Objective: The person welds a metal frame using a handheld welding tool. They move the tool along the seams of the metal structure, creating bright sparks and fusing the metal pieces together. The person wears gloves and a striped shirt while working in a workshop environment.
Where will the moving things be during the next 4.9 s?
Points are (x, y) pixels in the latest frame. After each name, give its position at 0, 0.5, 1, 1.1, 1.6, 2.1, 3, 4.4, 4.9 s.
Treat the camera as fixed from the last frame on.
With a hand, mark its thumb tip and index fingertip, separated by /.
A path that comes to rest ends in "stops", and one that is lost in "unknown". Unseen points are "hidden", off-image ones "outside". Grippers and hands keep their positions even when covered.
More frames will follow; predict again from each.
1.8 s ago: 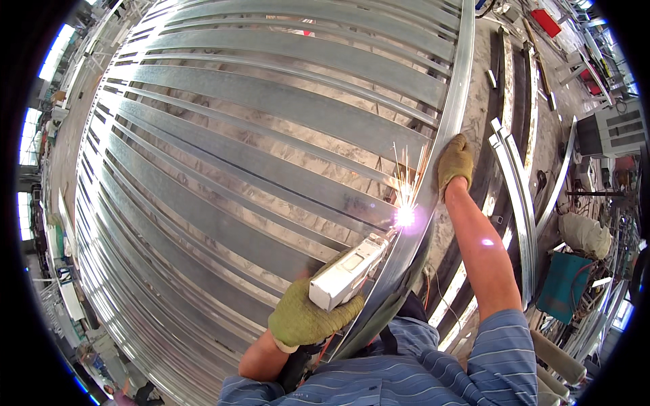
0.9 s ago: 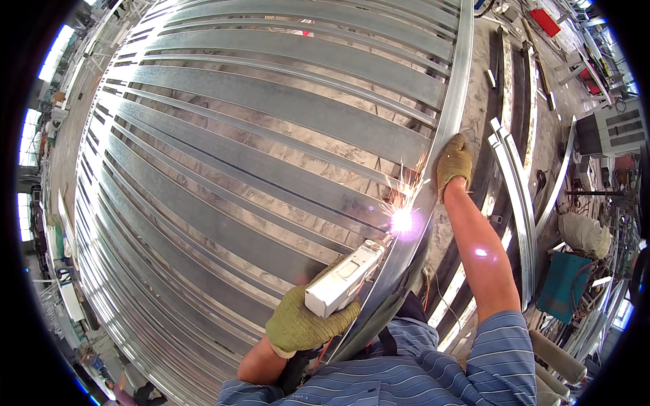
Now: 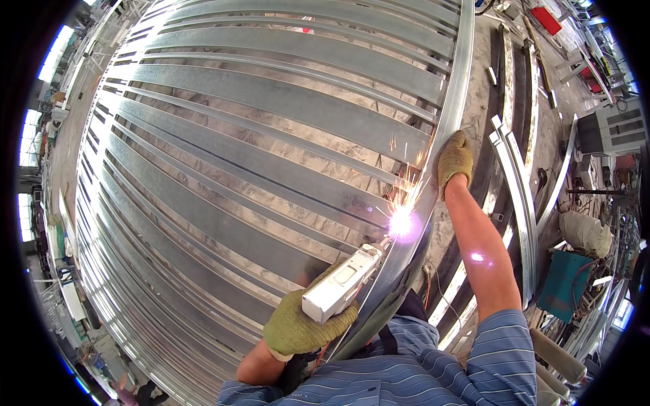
white handheld laser welding gun: (342, 282) (338, 285) (338, 289) (337, 289) (336, 291) (334, 294) (333, 299) (333, 306) (327, 309)
left hand: (358, 314)/(349, 281) (354, 319)/(345, 285) (353, 319)/(344, 288) (353, 320)/(344, 287) (352, 323)/(343, 287) (350, 325)/(340, 287) (347, 332)/(340, 299) (345, 336)/(338, 301) (335, 344)/(330, 309)

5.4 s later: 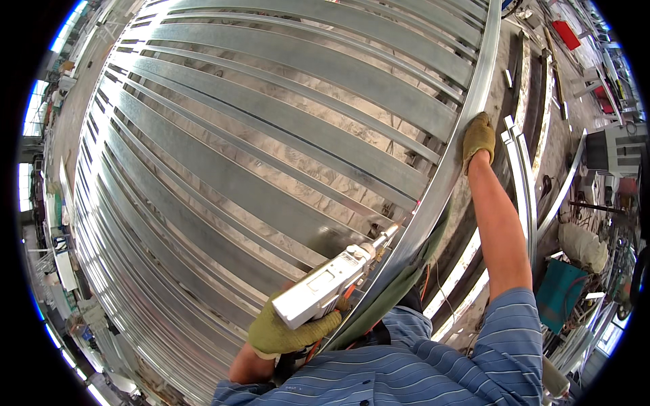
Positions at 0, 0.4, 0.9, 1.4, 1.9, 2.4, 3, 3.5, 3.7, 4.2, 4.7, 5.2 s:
white handheld laser welding gun: (325, 285) (208, 306) hidden hidden outside (327, 284) (342, 284) (337, 279) (336, 279) (336, 279) stops
green sleeved welding cable: (389, 297) (368, 318) (329, 383) (315, 395) outside hidden hidden hidden hidden hidden hidden hidden
left hand: (341, 321)/(332, 281) (189, 329)/(201, 297) unknown
right hand: (480, 114)/(473, 118) (471, 107)/(461, 113) (429, 181)/(438, 170) (410, 248)/(405, 248) (371, 318)/(372, 296) (360, 299)/(371, 269) (357, 307)/(369, 276) stops

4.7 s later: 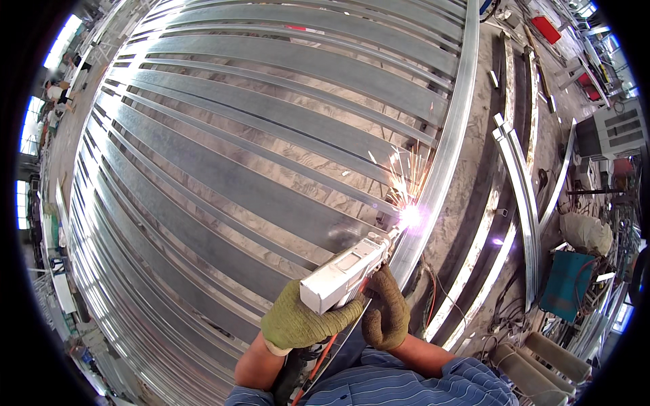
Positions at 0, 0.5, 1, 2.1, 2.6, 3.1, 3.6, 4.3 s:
white handheld laser welding gun: (344, 273) (343, 277) (337, 284) (332, 296) (332, 296) (332, 297) (332, 298) (330, 304)
left hand: (361, 309)/(353, 269) (361, 314)/(353, 273) (357, 320)/(349, 286) (350, 331)/(342, 292) (350, 330)/(342, 289) (351, 330)/(343, 292) (349, 332)/(342, 294) (348, 338)/(342, 299)
right hand: (366, 309)/(378, 273) (369, 310)/(379, 276) (373, 311)/(378, 279) (360, 319)/(354, 311) stops

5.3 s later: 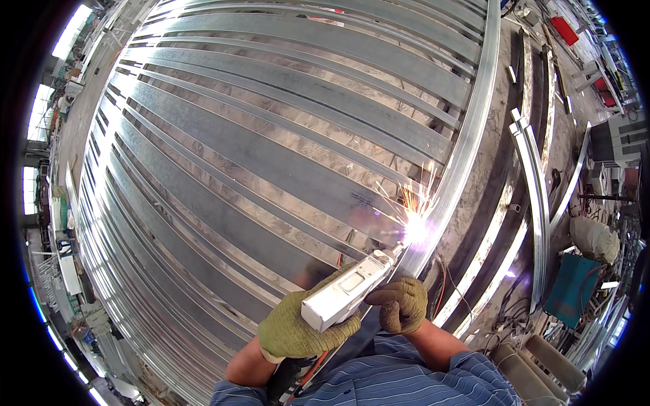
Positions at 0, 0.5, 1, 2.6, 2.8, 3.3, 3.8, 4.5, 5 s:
white handheld laser welding gun: (346, 290) (343, 294) (341, 298) (335, 308) (334, 311) (312, 316) (317, 319) (324, 316) (324, 316)
left hand: (357, 323)/(357, 282) (356, 325)/(353, 290) (352, 328)/(352, 291) (345, 341)/(346, 307) (345, 346)/(346, 312) (327, 351)/(321, 310) (328, 354)/(327, 316) (334, 349)/(333, 311) (335, 349)/(334, 311)
right hand: (379, 300)/(371, 299) (378, 300)/(371, 300) (379, 302)/(372, 303) (378, 301)/(372, 303) (379, 300)/(373, 303) (387, 294)/(374, 299) (354, 333)/(352, 327) stops

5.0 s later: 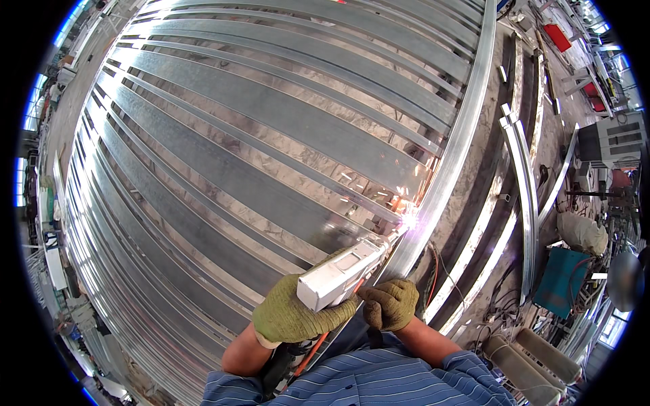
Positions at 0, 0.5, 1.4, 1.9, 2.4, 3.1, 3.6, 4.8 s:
white handheld laser welding gun: (342, 273) (342, 276) (339, 280) (314, 291) (319, 300) (326, 292) (325, 294) (323, 298)
left hand: (355, 310)/(352, 267) (354, 311)/(354, 273) (351, 315)/(352, 282) (334, 328)/(329, 282) (333, 336)/(330, 295) (341, 329)/(336, 293) stops

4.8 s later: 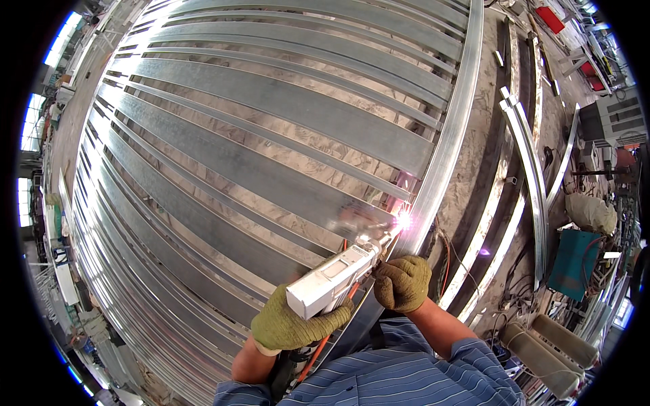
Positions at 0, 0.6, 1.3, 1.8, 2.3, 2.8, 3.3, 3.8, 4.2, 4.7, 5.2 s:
white handheld laser welding gun: (333, 279) (332, 281) (331, 285) (332, 286) (330, 289) (329, 291) (329, 293) (329, 295) (328, 297) (327, 299) (325, 301)
left hand: (352, 314)/(342, 275) (351, 317)/(340, 279) (347, 320)/(340, 279) (346, 322)/(340, 278) (346, 323)/(340, 285) (344, 326)/(339, 289) (344, 327)/(337, 294) (342, 330)/(338, 293) stops
right hand: (381, 277)/(379, 274) (381, 276)/(378, 275) (377, 280)/(379, 275) (377, 280)/(378, 276) (384, 287)/(379, 282) (382, 307)/(374, 312) stops

